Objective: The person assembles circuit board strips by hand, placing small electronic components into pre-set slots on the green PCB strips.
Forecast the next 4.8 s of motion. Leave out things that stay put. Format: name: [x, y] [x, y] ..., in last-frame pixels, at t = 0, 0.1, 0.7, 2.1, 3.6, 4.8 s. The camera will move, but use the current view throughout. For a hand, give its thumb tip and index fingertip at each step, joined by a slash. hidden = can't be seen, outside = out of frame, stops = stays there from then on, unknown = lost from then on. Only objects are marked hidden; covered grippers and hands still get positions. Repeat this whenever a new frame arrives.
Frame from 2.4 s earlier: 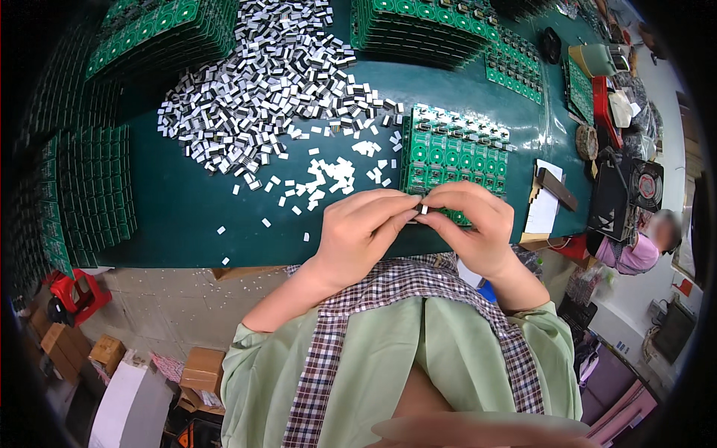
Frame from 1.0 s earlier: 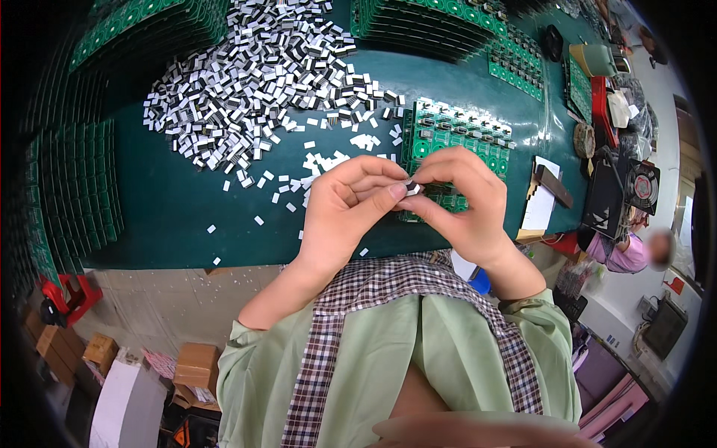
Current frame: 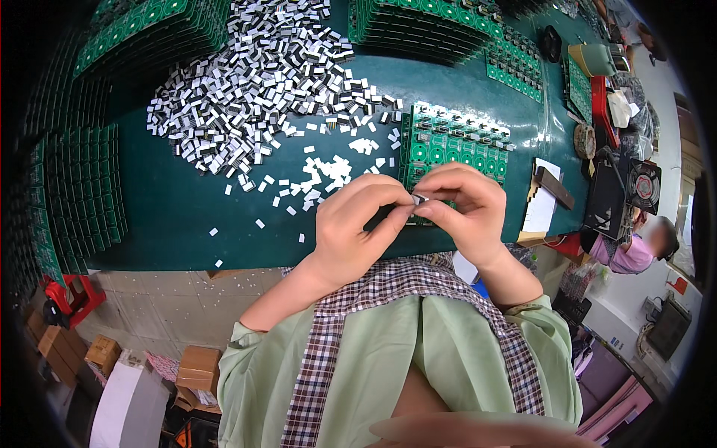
small black-and-white display component: [419, 200] [423, 207] [428, 205] [441, 140] stops
small black-and-white display component: hidden hidden hidden [410, 192] [459, 143] hidden
left hand: [405, 206]/[404, 198] [407, 210]/[407, 202] [411, 210]/[419, 190] [400, 192]/[399, 160] [326, 149]/[336, 113] [381, 166]/[380, 138]
right hand: [414, 208]/[416, 189] [423, 205]/[427, 185] [426, 216]/[429, 200] [416, 201]/[418, 186] [465, 152]/[466, 141] [436, 176]/[441, 153]

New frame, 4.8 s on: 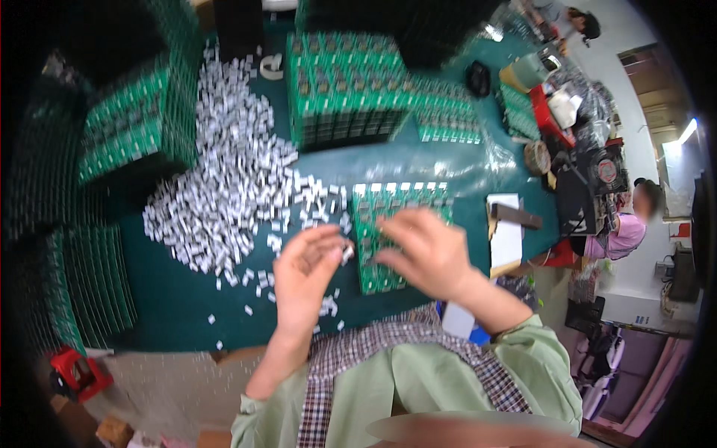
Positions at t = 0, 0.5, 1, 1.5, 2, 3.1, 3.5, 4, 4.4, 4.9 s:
small black-and-white display component: [347, 251] [373, 257] [382, 278] [395, 265] [416, 215] stops
small black-and-white display component: hidden hidden hidden hidden hidden [349, 252] [387, 275] [399, 283] [400, 273] [431, 216]
left hand: [338, 251]/[334, 227] [366, 265]/[363, 248] [371, 278]/[368, 275] [383, 272]/[379, 263] [281, 221]/[282, 199] [344, 257]/[343, 242] [380, 276]/[383, 258] [389, 280]/[386, 275] [383, 282]/[389, 264] [291, 233]/[291, 211]
right hand: [389, 248]/[388, 228] [379, 262]/[380, 249] [382, 286]/[381, 270] [398, 271]/[402, 254] [425, 219]/[425, 209] [424, 218]/[421, 210] [393, 279]/[392, 265] [400, 280]/[401, 267] [406, 273]/[409, 262] [438, 221]/[440, 211]

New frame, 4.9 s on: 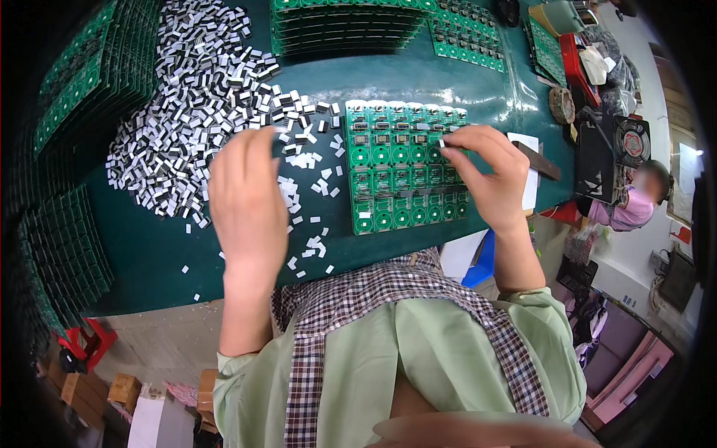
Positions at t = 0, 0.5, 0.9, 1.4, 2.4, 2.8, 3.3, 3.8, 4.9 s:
small black-and-white display component: hidden [279, 161] [344, 188] [380, 205] [404, 223] [415, 243] [401, 212] [451, 140] [450, 137]
small black-and-white display component: hidden hidden hidden hidden hidden hidden hidden [297, 155] [315, 175]
left hand: [267, 160]/[266, 133] [273, 168]/[272, 153] [337, 195]/[340, 175] [375, 213]/[379, 189] [391, 227]/[389, 214] [395, 239]/[394, 230] [379, 216]/[381, 202] [289, 167]/[288, 149] [301, 178]/[302, 165]
right hand: [448, 151]/[452, 138] [447, 145]/[445, 135] [448, 144]/[443, 136] [410, 201]/[408, 180] [397, 233]/[409, 213] [404, 247]/[407, 225] [405, 213]/[412, 203] [465, 147]/[461, 138] [461, 144]/[459, 134]

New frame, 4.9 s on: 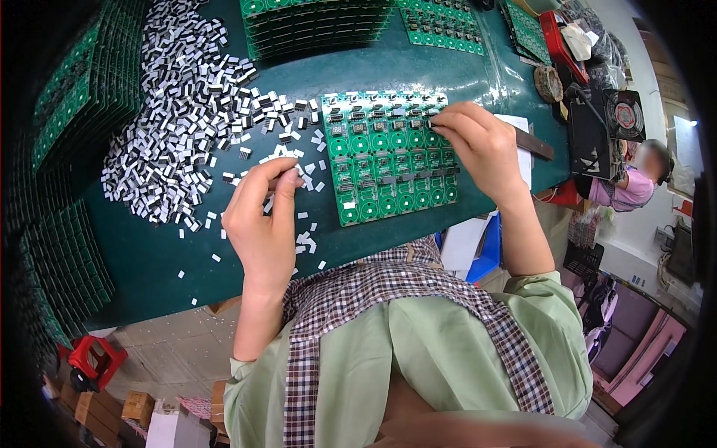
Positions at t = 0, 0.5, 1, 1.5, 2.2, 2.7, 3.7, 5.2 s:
small black-and-white display component: [298, 170] [377, 203] [388, 214] [399, 200] [447, 123] stops
small black-and-white display component: hidden hidden hidden hidden hidden [369, 204] [375, 220] [363, 217]
left hand: [285, 175]/[286, 163] [367, 208]/[362, 184] [374, 214]/[371, 205] [380, 212]/[382, 195] [282, 161]/[283, 143] [365, 210]/[360, 176] [369, 226]/[366, 202] [352, 224]/[347, 216]
right hand: [445, 128]/[441, 119] [385, 213]/[381, 189] [393, 221]/[393, 202] [406, 203]/[406, 191] [456, 132]/[455, 121] [382, 210]/[375, 189] [381, 222]/[381, 206] [377, 220]/[378, 202]

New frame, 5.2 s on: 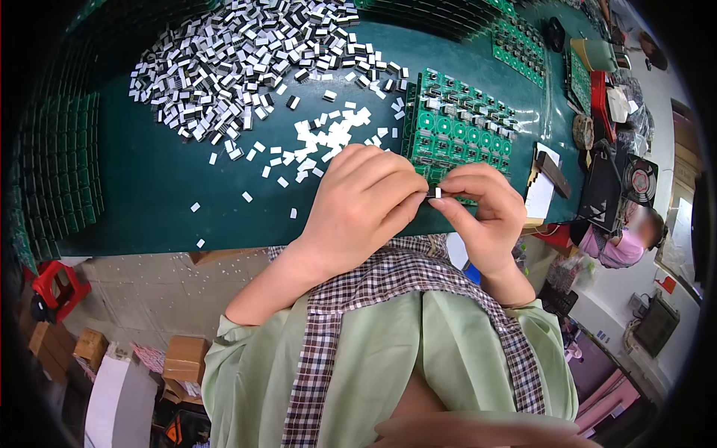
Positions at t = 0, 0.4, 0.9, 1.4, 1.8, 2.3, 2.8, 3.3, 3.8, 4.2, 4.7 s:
small black-and-white display component: [435, 193] [446, 171] [436, 177] [421, 170] stops
small black-and-white display component: hidden hidden hidden hidden [397, 169] [438, 202] [446, 231] [453, 194] [437, 173] stops
small black-and-white display component: hidden hidden hidden hidden hidden hidden hidden hidden [321, 125] [397, 170] [434, 201]
left hand: [414, 198]/[416, 187] [403, 187]/[409, 172] [395, 180]/[395, 167] [312, 127]/[315, 113] [388, 178]/[388, 143] [417, 201]/[417, 188] [424, 227]/[430, 216] [411, 201]/[417, 199] [321, 133]/[320, 117] [386, 178]/[392, 159] [422, 206]/[427, 183]
right hand: [436, 201]/[445, 183] [447, 177]/[455, 166] [439, 183]/[445, 171] [431, 181]/[429, 168] [427, 194]/[431, 170] [433, 209]/[440, 193] [433, 235]/[438, 218] [449, 199]/[458, 187] [450, 185]/[446, 171] [447, 183]/[444, 168] [433, 213]/[443, 192]

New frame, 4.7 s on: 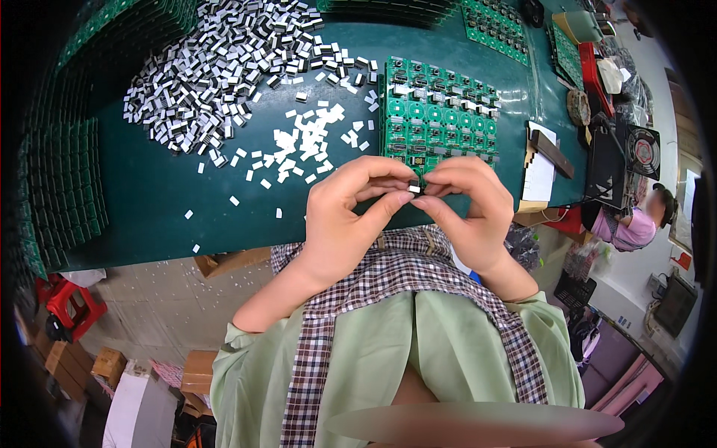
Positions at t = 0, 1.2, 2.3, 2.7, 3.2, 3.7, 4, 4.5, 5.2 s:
small black-and-white display component: [414, 188] [428, 212] [438, 164] stops
small black-and-white display component: hidden hidden [301, 110] [315, 113] [384, 165] [406, 181] [418, 195] [429, 206] [454, 169]
left hand: [404, 195]/[406, 171] [415, 210]/[414, 199] [292, 117]/[294, 101] [308, 122]/[307, 109] [376, 172]/[380, 158] [393, 186]/[399, 168] [404, 196]/[411, 180] [413, 206]/[423, 189] [290, 120]/[283, 92]
right hand: [418, 202]/[424, 178] [417, 212]/[426, 194] [451, 173]/[446, 159] [451, 175]/[443, 161] [444, 174]/[442, 158] [442, 176]/[443, 165] [416, 204]/[428, 187] [427, 208]/[435, 193] [461, 175]/[464, 165]

